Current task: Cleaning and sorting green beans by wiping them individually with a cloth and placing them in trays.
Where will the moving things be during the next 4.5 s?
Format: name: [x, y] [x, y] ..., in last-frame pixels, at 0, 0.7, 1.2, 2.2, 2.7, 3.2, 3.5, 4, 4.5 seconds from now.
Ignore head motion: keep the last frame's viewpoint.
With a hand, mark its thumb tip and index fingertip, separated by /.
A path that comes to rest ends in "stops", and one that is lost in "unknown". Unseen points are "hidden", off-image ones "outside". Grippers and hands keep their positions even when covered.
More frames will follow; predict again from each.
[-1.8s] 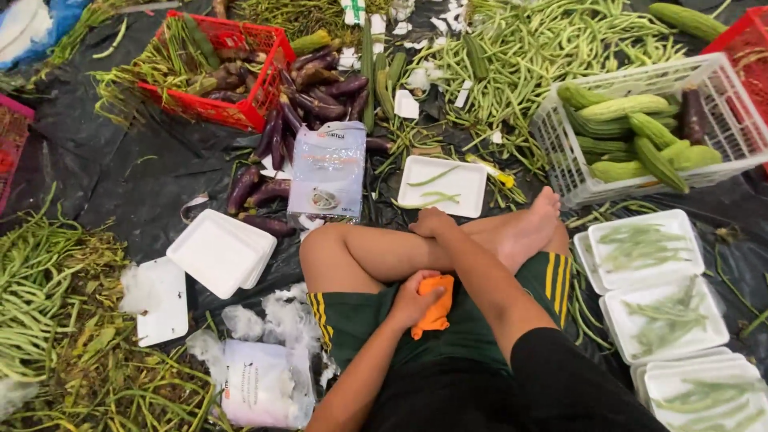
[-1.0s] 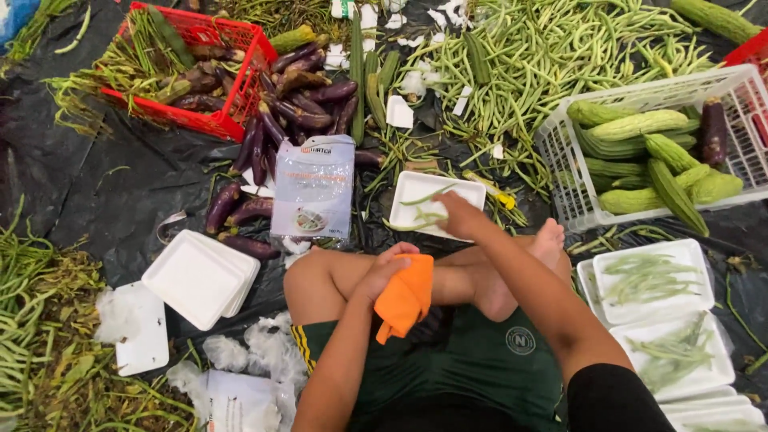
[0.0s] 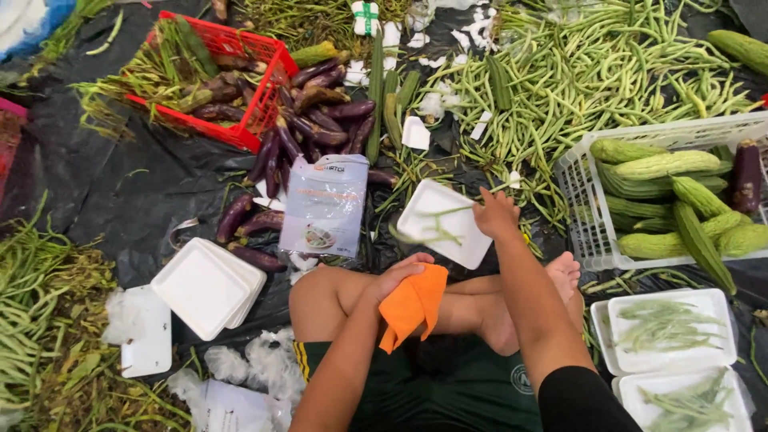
orange cloth: [413, 305] [415, 300] [420, 288] [425, 275] [423, 271] [427, 277] [427, 276] [431, 283] [427, 293]
white foam tray with a few beans: [445, 223] [443, 251] stops
straight green bean: hidden [493, 178] [460, 239] [441, 251] [438, 246] [438, 246] [436, 246] [439, 253] [438, 256]
left hand: [422, 272]/[431, 262] [423, 265]/[433, 255] [418, 253]/[421, 249] [409, 243]/[412, 249] [408, 239]/[402, 247] [406, 241]/[408, 248] [392, 242]/[403, 249] [416, 237]/[423, 246] [413, 248]/[420, 252]
right hand: [476, 203]/[483, 191] [488, 201]/[500, 191] [459, 250]/[456, 246] [450, 257]/[456, 267] [442, 257]/[448, 263] [448, 249]/[454, 256] [450, 244]/[456, 251] [455, 238]/[459, 247] [452, 252]/[452, 253]

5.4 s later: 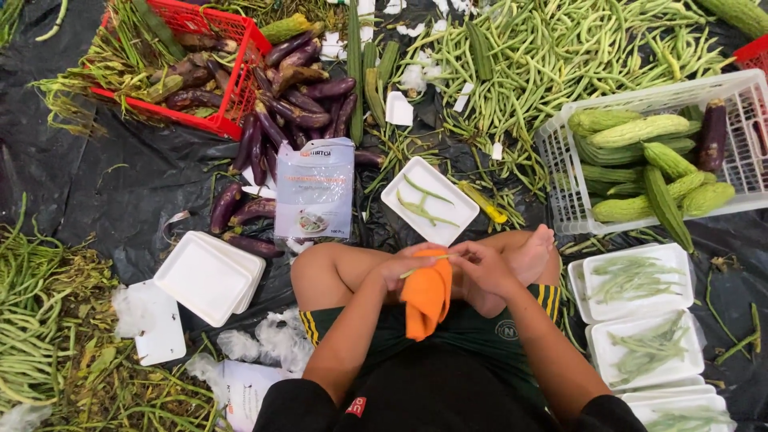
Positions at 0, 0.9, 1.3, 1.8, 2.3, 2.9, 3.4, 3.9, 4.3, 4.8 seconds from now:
orange cloth: [426, 294] [430, 289] [434, 283] [438, 289] [433, 293] [432, 292] [430, 295] [434, 298] [434, 308] [445, 315]
straight green bean: [430, 260] [439, 255] [455, 246] [449, 262] [443, 273] [441, 267] [440, 273] [447, 269] [448, 283] [447, 276]
left hand: [435, 260]/[441, 248] [435, 250]/[445, 252] [440, 249]/[450, 245] [443, 254]/[452, 248] [446, 261]/[452, 253] [445, 257]/[449, 255] [445, 266]/[450, 259] [446, 267]/[447, 254] [450, 279]/[448, 260] [444, 280]/[443, 263]
right hand: [452, 263]/[448, 256] [464, 247]/[461, 247] [481, 233]/[479, 235] [462, 250]/[463, 251] [460, 262]/[458, 261] [463, 256]/[461, 257] [456, 259]/[457, 259] [469, 256]/[468, 258] [462, 269]/[467, 269] [520, 282]/[521, 280]

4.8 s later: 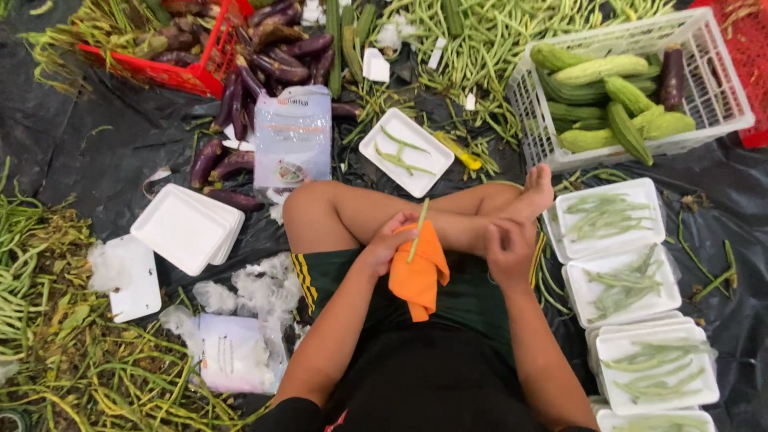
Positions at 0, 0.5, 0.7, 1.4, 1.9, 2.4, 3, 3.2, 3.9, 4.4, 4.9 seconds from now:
orange cloth: [418, 271] [387, 279] [385, 281] [389, 278] [403, 263] [409, 270] [371, 275] [366, 277] [373, 277] [383, 293] [394, 286]
straight green bean: [418, 230] [384, 245] [381, 248] [390, 243] [401, 223] [413, 235] [367, 241] [362, 242] [371, 242] [383, 257] [400, 251]
left hand: [415, 233]/[414, 219] [384, 248]/[383, 230] [381, 249]/[381, 231] [389, 245]/[390, 230] [397, 225]/[404, 209] [409, 236]/[418, 216] [365, 245]/[370, 219] [359, 247]/[365, 221] [367, 243]/[373, 221] [380, 261]/[384, 236] [397, 254]/[404, 229]
right hand: [488, 224]/[490, 221] [518, 263]/[524, 244] [520, 234]/[525, 215] [526, 197]/[525, 187] [536, 201]/[543, 189] [555, 187]/[550, 186] [512, 178]/[515, 170] [501, 172]/[504, 162] [511, 199]/[510, 193] [516, 185]/[516, 195] [524, 182]/[523, 184]

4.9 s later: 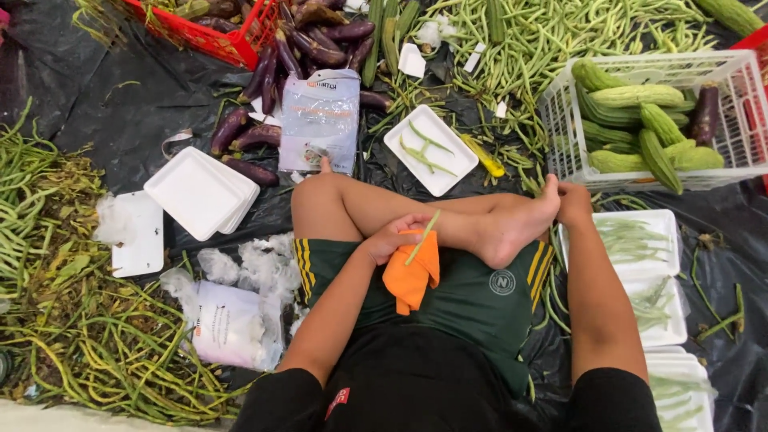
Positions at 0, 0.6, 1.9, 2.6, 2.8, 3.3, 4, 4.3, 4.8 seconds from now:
orange cloth: [412, 269] [428, 206] [431, 103] [434, 78] [435, 75] [448, 68] [452, 72] [438, 87] [452, 80]
straight green bean: [422, 236] [429, 168] [411, 74] [408, 52] [409, 54] [424, 66] [429, 66] [416, 69] [425, 85]
left hand: [420, 238]/[428, 216] [426, 168]/[429, 153] [404, 67]/[408, 69] [409, 55]/[418, 61] [410, 59]/[419, 65] [420, 55]/[435, 58] [426, 65]/[438, 62] [412, 68]/[428, 68] [415, 63]/[423, 72]
right hand: [547, 191]/[546, 194] [480, 143]/[479, 125] [429, 119]/[430, 83] [436, 94]/[425, 68] [424, 87]/[430, 67] [438, 74]/[444, 64] [443, 71]/[452, 68] [427, 91]/[434, 87] [443, 80]/[448, 67]

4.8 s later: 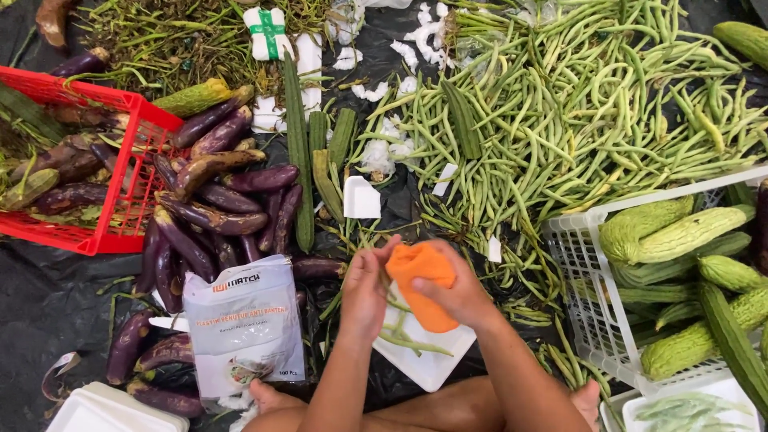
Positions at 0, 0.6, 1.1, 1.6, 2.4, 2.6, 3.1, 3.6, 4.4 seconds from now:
orange cloth: [422, 281] [397, 289] [414, 275] [399, 299] [398, 297] [401, 301] [416, 281] [433, 271] [416, 284]
straight green bean: [384, 282] [366, 241] [379, 255] [351, 255] [364, 251] [374, 252] hidden hidden [382, 251]
left hand: [364, 251]/[378, 258] [364, 246]/[380, 249] [378, 257]/[389, 249] [336, 251]/[355, 244] [358, 251]/[372, 247] [363, 252]/[374, 247] [380, 262]/[404, 243] [401, 260]/[408, 241] [377, 263]/[399, 241]
right hand: [409, 288]/[413, 254] [380, 307]/[387, 264] [401, 270]/[405, 251] [383, 316]/[383, 274] [384, 309]/[386, 286] [384, 312]/[386, 285] [402, 280]/[409, 260] [419, 267]/[429, 249] [399, 283]/[407, 267]

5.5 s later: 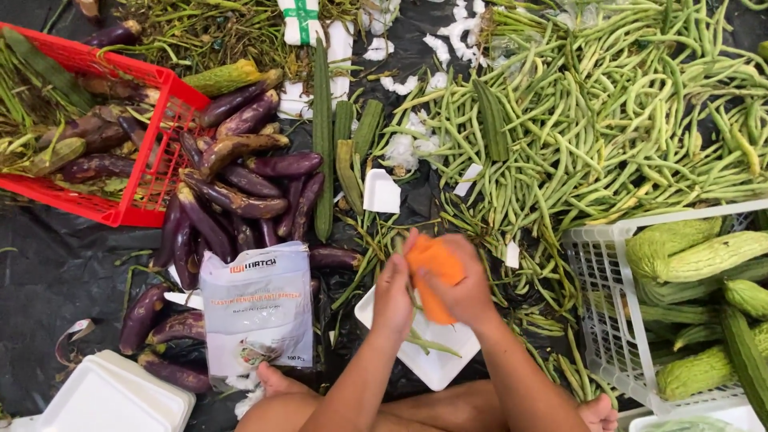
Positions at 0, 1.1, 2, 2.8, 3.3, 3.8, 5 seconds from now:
orange cloth: [434, 274] [413, 276] [433, 270] [407, 264] [410, 260] [405, 257] [439, 260]
straight green bean: [401, 248] [383, 262] [380, 271] hidden hidden hidden [389, 265]
left hand: [397, 254]/[410, 237] [378, 241]/[389, 229] [365, 242]/[383, 243] [369, 227]/[390, 224] [370, 226]/[390, 222] [362, 225]/[383, 221] [365, 228]/[381, 247]
right hand: [421, 267]/[432, 250] [406, 291]/[403, 263] [414, 277]/[432, 239] unknown

